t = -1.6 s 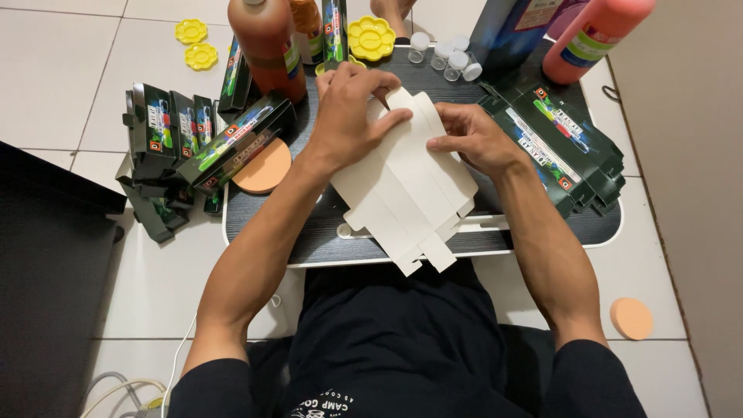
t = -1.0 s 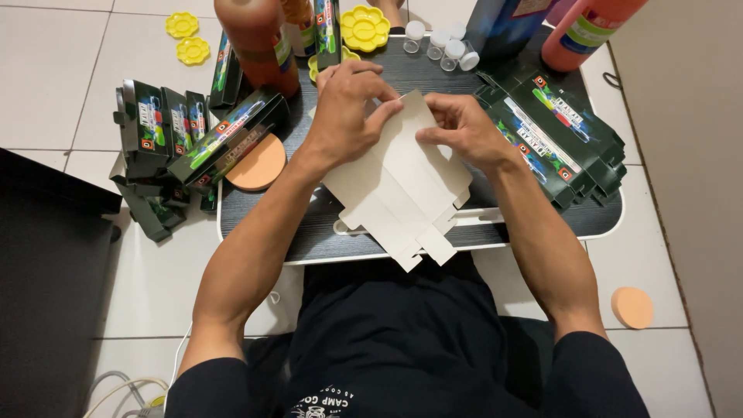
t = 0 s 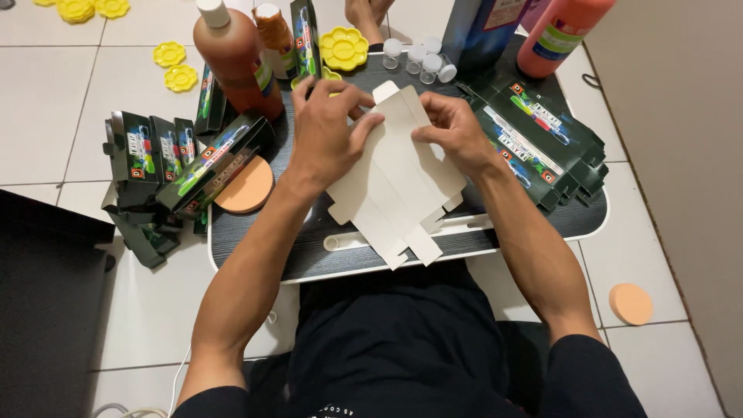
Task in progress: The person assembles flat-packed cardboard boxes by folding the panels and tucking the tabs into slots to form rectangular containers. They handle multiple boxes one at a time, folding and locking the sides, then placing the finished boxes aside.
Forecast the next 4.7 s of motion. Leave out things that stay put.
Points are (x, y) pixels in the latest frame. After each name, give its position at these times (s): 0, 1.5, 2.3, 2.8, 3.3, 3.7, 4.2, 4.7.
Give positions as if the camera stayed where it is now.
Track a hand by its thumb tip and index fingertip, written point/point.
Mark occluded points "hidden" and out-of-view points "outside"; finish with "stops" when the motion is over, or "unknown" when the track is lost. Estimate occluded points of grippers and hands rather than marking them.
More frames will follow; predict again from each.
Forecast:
dark green printed carton with white inside: (395, 174) (410, 169) (420, 162) (417, 168) (408, 169) (403, 165) stops
left hand: (381, 116)/(370, 105) (367, 123)/(346, 59) (375, 139)/(372, 106) (379, 117)/(371, 113) (362, 103)/(360, 115) (357, 98)/(347, 65) (366, 94)/(357, 80) (348, 88)/(326, 53)
right hand: (411, 135)/(412, 122) (418, 121)/(419, 84) (429, 111)/(432, 77) (429, 117)/(429, 87) (423, 121)/(423, 94) stops

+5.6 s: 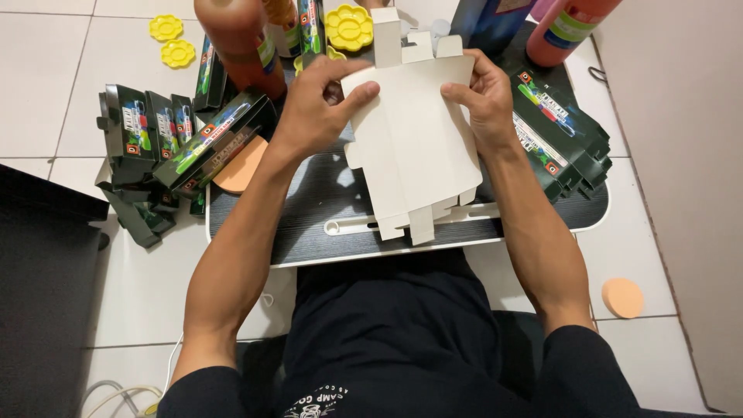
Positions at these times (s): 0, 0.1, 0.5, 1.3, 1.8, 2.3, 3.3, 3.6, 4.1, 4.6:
dark green printed carton with white inside: (412, 137) (410, 136) (408, 135) (402, 134) (398, 135) (393, 145) (397, 153) (403, 155) (410, 170) (405, 155)
left hand: (374, 87)/(369, 62) (368, 80)/(366, 78) (368, 78)/(353, 46) (370, 106)/(355, 80) (367, 92)/(369, 47) (387, 91)/(383, 51) (366, 88)/(368, 43) (353, 81)/(354, 42) (374, 87)/(373, 63) (333, 58)/(353, 14)
right hand: (442, 87)/(448, 62) (442, 87)/(447, 62) (436, 90)/(443, 67) (415, 98)/(432, 75) (415, 83)/(415, 51) (416, 99)/(396, 67) (413, 105)/(395, 74) (415, 103)/(388, 75) (399, 115)/(379, 95) (423, 130)/(386, 68)

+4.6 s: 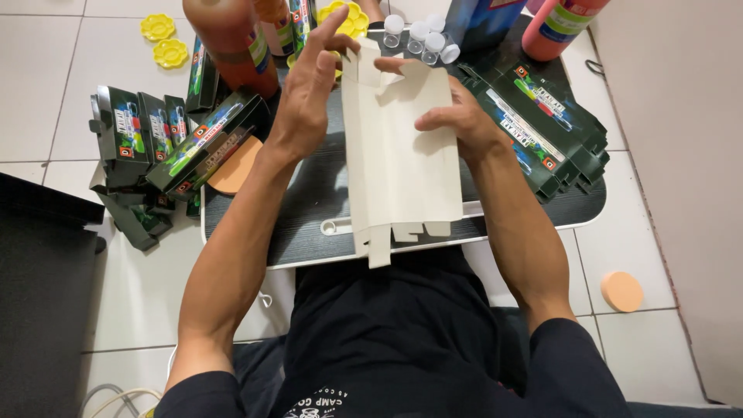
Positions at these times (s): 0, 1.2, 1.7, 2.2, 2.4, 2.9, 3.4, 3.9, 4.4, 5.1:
dark green printed carton with white inside: (401, 151) (398, 153) (399, 147) (400, 148) (400, 145) (398, 142) (405, 145) (426, 153) (411, 129) (395, 66)
left hand: (324, 52)/(344, 7) (372, 86)/(386, 63) (360, 75)/(369, 66) (384, 67)/(366, 61) (376, 80)/(381, 54) (392, 84)/(366, 44) (390, 77)/(380, 43) (395, 87)/(392, 80) (372, 72)/(367, 84) (328, 46)/(319, 44)
right hand: (418, 125)/(379, 62) (409, 87)/(413, 61) (402, 77)/(402, 65) (405, 69)/(401, 62) (410, 64)/(411, 55) (407, 65)/(405, 52) (405, 54)/(401, 48) (422, 55)/(424, 55) (402, 76)/(398, 42) (407, 94)/(431, 20)

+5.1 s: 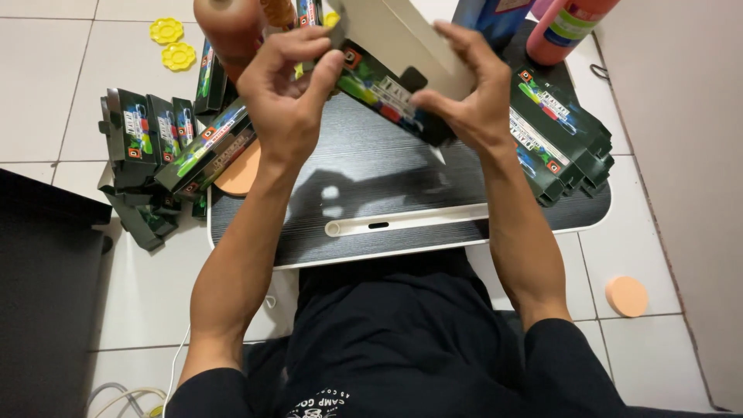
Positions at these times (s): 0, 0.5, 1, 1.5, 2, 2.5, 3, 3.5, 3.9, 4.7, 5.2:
dark green printed carton with white inside: (401, 72) (406, 47) (410, 56) (415, 62) (372, 116) (384, 143) (388, 153) (404, 169) (396, 169) (428, 163) (403, 147)
left hand: (335, 52)/(326, 50) (398, 103)/(391, 96) (398, 102)/(393, 93) (405, 109)/(400, 107) (382, 79)/(342, 34) (390, 117)/(364, 71) (361, 111)/(363, 79) (363, 118)/(367, 92) (361, 108)/(365, 97) (386, 122)/(384, 108) (388, 157)/(382, 149)
right hand: (412, 99)/(436, 26) (405, 94)/(412, 81) (390, 98)/(397, 94) (405, 97)/(409, 113) (396, 170)/(405, 189) (387, 102)/(404, 55) (389, 92)/(386, 86) (382, 113)/(382, 97) (369, 111)/(367, 106) (392, 109)/(398, 96) (425, 142)/(414, 157)

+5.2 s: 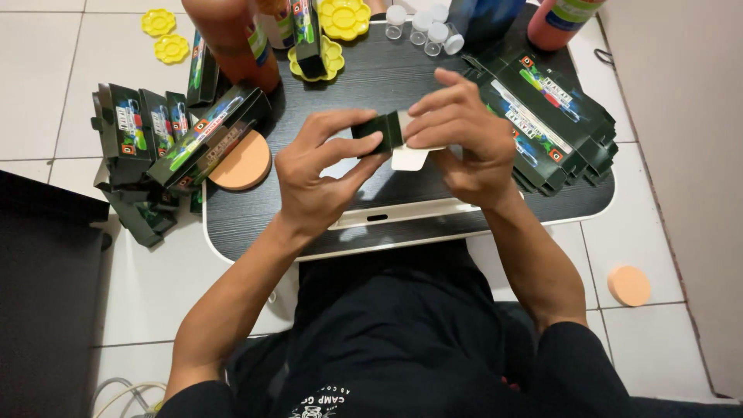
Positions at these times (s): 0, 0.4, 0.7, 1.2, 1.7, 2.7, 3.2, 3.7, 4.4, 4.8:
dark green printed carton with white inside: (401, 137) (403, 121) (389, 110) (384, 112) (389, 122) (392, 121) (386, 112) (383, 112) (388, 122) (389, 124)
left hand: (386, 148)/(379, 140) (391, 165)/(393, 170) (391, 170)/(394, 173) (389, 176)/(388, 186) (419, 192)/(402, 150) (324, 129)/(313, 79) (324, 131)/(313, 97) (338, 123)/(326, 108) (345, 116)/(325, 120) (340, 129)/(337, 112)
right hand: (423, 132)/(412, 148) (417, 163)/(429, 145) (409, 161)/(407, 160) (396, 168)/(396, 171) (399, 180)/(405, 184) (449, 128)/(456, 125) (443, 111)/(467, 75) (427, 112)/(443, 99) (436, 98)/(444, 99) (440, 117)/(435, 103)

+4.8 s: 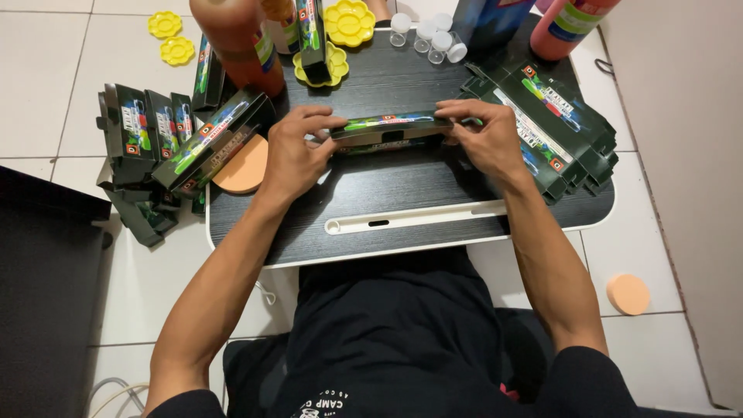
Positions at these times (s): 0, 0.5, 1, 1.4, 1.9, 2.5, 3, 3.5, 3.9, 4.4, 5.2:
dark green printed carton with white inside: (391, 131) (395, 130) (391, 133) (391, 135) (392, 129) (23, 107) (171, 124) (179, 124) stops
left hand: (343, 136)/(341, 119) (361, 139)/(351, 116) (355, 141)/(353, 120) (354, 145)/(351, 124) (350, 152)/(344, 120) (35, 136)/outside (190, 142)/(162, 138) (142, 133)/(142, 114) (422, 159)/(417, 155) (406, 164)/(407, 159) (407, 168)/(407, 164)
right hand: (442, 125)/(437, 112) (425, 130)/(439, 112) (426, 132)/(430, 115) (434, 130)/(429, 115) (444, 115)/(448, 90) (426, 131)/(425, 128) (422, 137)/(423, 142) (427, 139)/(432, 134) (491, 156)/(518, 117) (515, 143)/(515, 136) (517, 136)/(524, 126)

